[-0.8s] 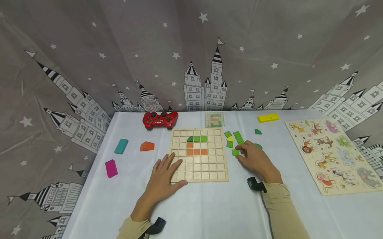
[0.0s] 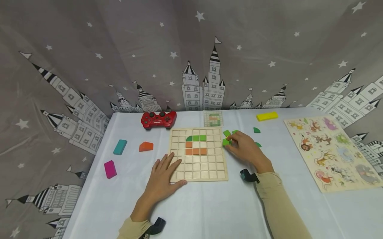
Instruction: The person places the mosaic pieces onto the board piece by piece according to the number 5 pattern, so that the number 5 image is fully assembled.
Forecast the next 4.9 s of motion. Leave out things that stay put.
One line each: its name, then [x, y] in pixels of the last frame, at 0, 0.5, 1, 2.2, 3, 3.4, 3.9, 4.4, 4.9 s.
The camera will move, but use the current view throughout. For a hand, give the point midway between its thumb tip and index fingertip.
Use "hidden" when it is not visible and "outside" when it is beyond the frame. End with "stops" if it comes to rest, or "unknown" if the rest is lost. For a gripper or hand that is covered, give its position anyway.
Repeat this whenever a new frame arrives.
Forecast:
light green square tile: [226, 142] [213, 138] stops
yellow quarter-circle tile: [229, 138] [229, 138] [229, 138] [229, 138] [229, 138] [229, 138] [232, 142] [235, 146] [237, 144]
right hand: [219, 144] [205, 138] [203, 137] [221, 138] [248, 144] [233, 142] [227, 143] stops

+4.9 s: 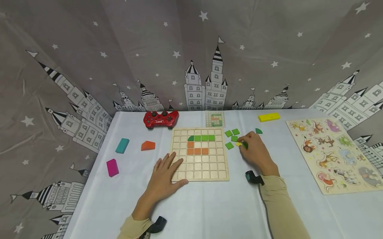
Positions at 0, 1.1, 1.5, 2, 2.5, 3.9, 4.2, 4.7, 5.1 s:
yellow quarter-circle tile: [239, 144] [218, 150] [213, 150] stops
light green square tile: [245, 145] [245, 145] [245, 145] [245, 145] [245, 145] [245, 146] [240, 147] [217, 155] [214, 158]
right hand: [231, 144] [209, 149] [204, 150] [203, 150] [203, 151] [240, 146] [233, 148] [211, 156] [207, 158]

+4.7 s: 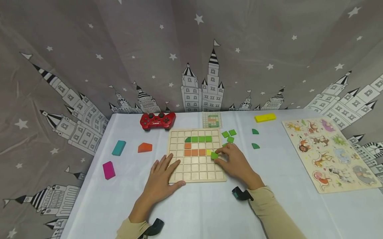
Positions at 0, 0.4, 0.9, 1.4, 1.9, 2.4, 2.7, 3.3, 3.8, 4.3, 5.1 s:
light green square tile: [226, 145] [226, 145] [226, 145] [226, 145] [226, 145] [228, 148] [229, 149] [230, 151] [223, 155] [212, 166] [211, 167]
right hand: [208, 157] [204, 159] [203, 160] [203, 160] [212, 158] [222, 151] [224, 149] [224, 152] [217, 157] [206, 166] [205, 167]

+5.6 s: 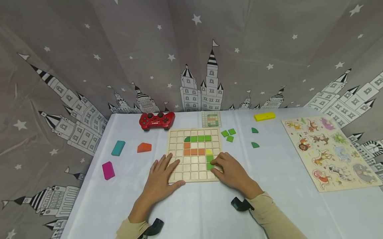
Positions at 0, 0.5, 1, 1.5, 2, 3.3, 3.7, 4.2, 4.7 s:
dark green quarter-circle tile: [255, 145] [255, 145] [255, 145] [255, 145] [250, 146] [223, 165] [213, 174] stops
right hand: [204, 167] [203, 167] [212, 159] [249, 145] [244, 145] [216, 165] [205, 173] stops

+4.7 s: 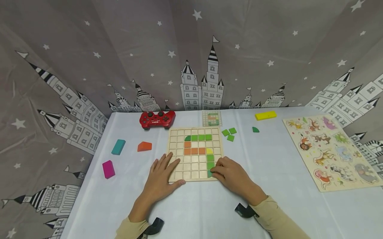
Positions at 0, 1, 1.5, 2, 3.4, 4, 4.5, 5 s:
light green square tile: [230, 138] [230, 138] [230, 139] [231, 140] [203, 174] stops
right hand: [204, 173] [220, 146] [224, 139] [225, 141] [196, 174] [197, 174] [196, 173] [220, 138]

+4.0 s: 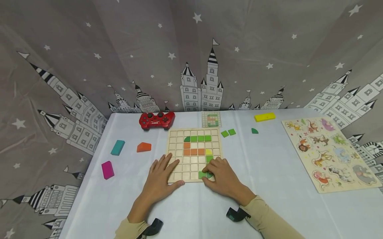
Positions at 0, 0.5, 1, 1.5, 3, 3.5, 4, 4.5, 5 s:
light green square tile: [232, 131] [232, 131] [232, 131] [232, 133] [205, 165] [194, 175] stops
right hand: [196, 175] [195, 174] [219, 139] [225, 133] [199, 165] [188, 175] [189, 175] [189, 175] [204, 156]

